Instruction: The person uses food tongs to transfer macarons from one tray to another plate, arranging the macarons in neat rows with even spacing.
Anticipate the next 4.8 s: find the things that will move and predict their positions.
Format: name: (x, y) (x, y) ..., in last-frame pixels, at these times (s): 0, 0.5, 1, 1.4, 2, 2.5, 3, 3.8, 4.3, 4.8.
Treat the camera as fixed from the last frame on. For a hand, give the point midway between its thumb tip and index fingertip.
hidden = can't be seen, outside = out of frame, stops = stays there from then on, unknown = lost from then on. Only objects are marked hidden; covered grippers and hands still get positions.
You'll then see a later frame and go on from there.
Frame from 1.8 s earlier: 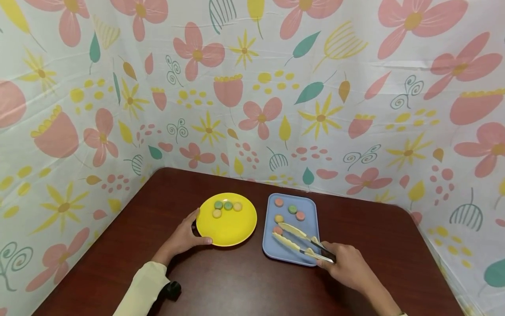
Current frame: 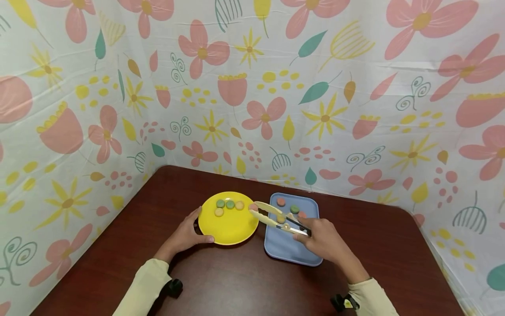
cream and black food tongs: (280, 220) (263, 216) (254, 217) (252, 219) (272, 211) (305, 217) (307, 228) (307, 228) (301, 214) (278, 211)
pink macaron: (253, 207) (239, 207) (231, 210) stops
yellow macaron: (281, 219) (281, 219) (281, 219) (281, 219) (281, 219) (281, 219) (281, 219) (282, 216) (275, 201) (252, 199)
right hand: (302, 227) (284, 223) (275, 224) (272, 225) (293, 220) (326, 226) (327, 238) (326, 239) (323, 223) (299, 218)

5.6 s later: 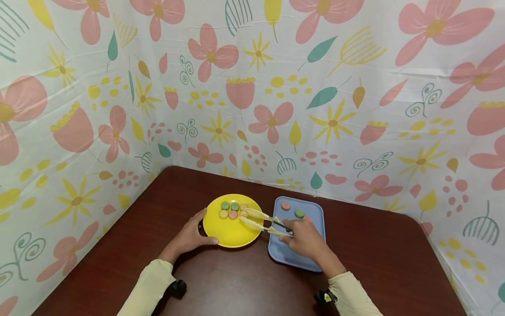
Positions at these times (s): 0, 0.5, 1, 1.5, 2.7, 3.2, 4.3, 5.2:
cream and black food tongs: (266, 222) (273, 220) (319, 218) (329, 230) (317, 225) (286, 218) (245, 228) (286, 215)
pink macaron: (308, 220) (308, 220) (308, 220) (308, 220) (294, 210) (261, 206) (222, 222) (221, 225)
right hand: (287, 231) (295, 227) (339, 231) (351, 242) (338, 239) (309, 227) (266, 235) (303, 225)

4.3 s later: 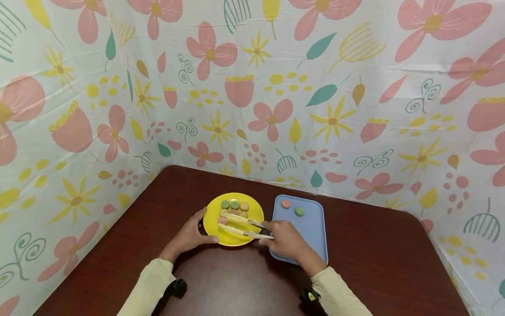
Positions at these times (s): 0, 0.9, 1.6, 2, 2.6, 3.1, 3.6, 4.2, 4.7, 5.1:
cream and black food tongs: (245, 226) (286, 213) (321, 219) (323, 224) (321, 224) (322, 224) (321, 225) (321, 225) (316, 215) (303, 211)
green macaron: (299, 212) (299, 212) (299, 212) (299, 212) (299, 212) (299, 212) (299, 212) (300, 212) (293, 200) (278, 196)
right hand: (267, 233) (304, 222) (340, 230) (343, 235) (341, 234) (343, 234) (340, 235) (341, 238) (335, 226) (324, 221)

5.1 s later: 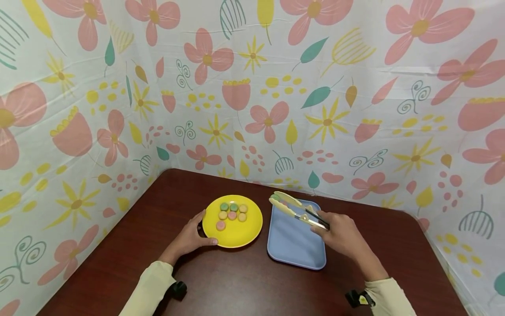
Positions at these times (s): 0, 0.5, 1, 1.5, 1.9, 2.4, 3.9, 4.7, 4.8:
cream and black food tongs: (300, 211) (282, 206) (265, 215) (257, 225) (255, 230) (253, 230) (307, 216) stops
green macaron: (275, 197) (257, 194) (241, 204) (235, 216) (232, 223) (231, 224) (237, 223) stops
right hand: (321, 220) (304, 215) (286, 222) (278, 235) (276, 238) (274, 237) (327, 226) stops

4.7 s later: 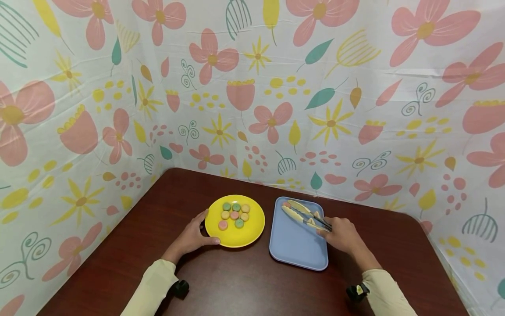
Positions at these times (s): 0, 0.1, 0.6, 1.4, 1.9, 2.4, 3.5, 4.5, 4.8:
cream and black food tongs: (307, 217) (307, 217) (309, 217) (296, 220) (271, 224) (257, 228) (258, 229) (269, 223) (295, 221)
pink macaron: (286, 205) (286, 205) (288, 204) (271, 206) (247, 212) (234, 218) (235, 222) stops
right hand: (327, 226) (327, 226) (329, 226) (318, 228) (294, 233) (280, 236) (280, 238) (290, 233) (315, 232)

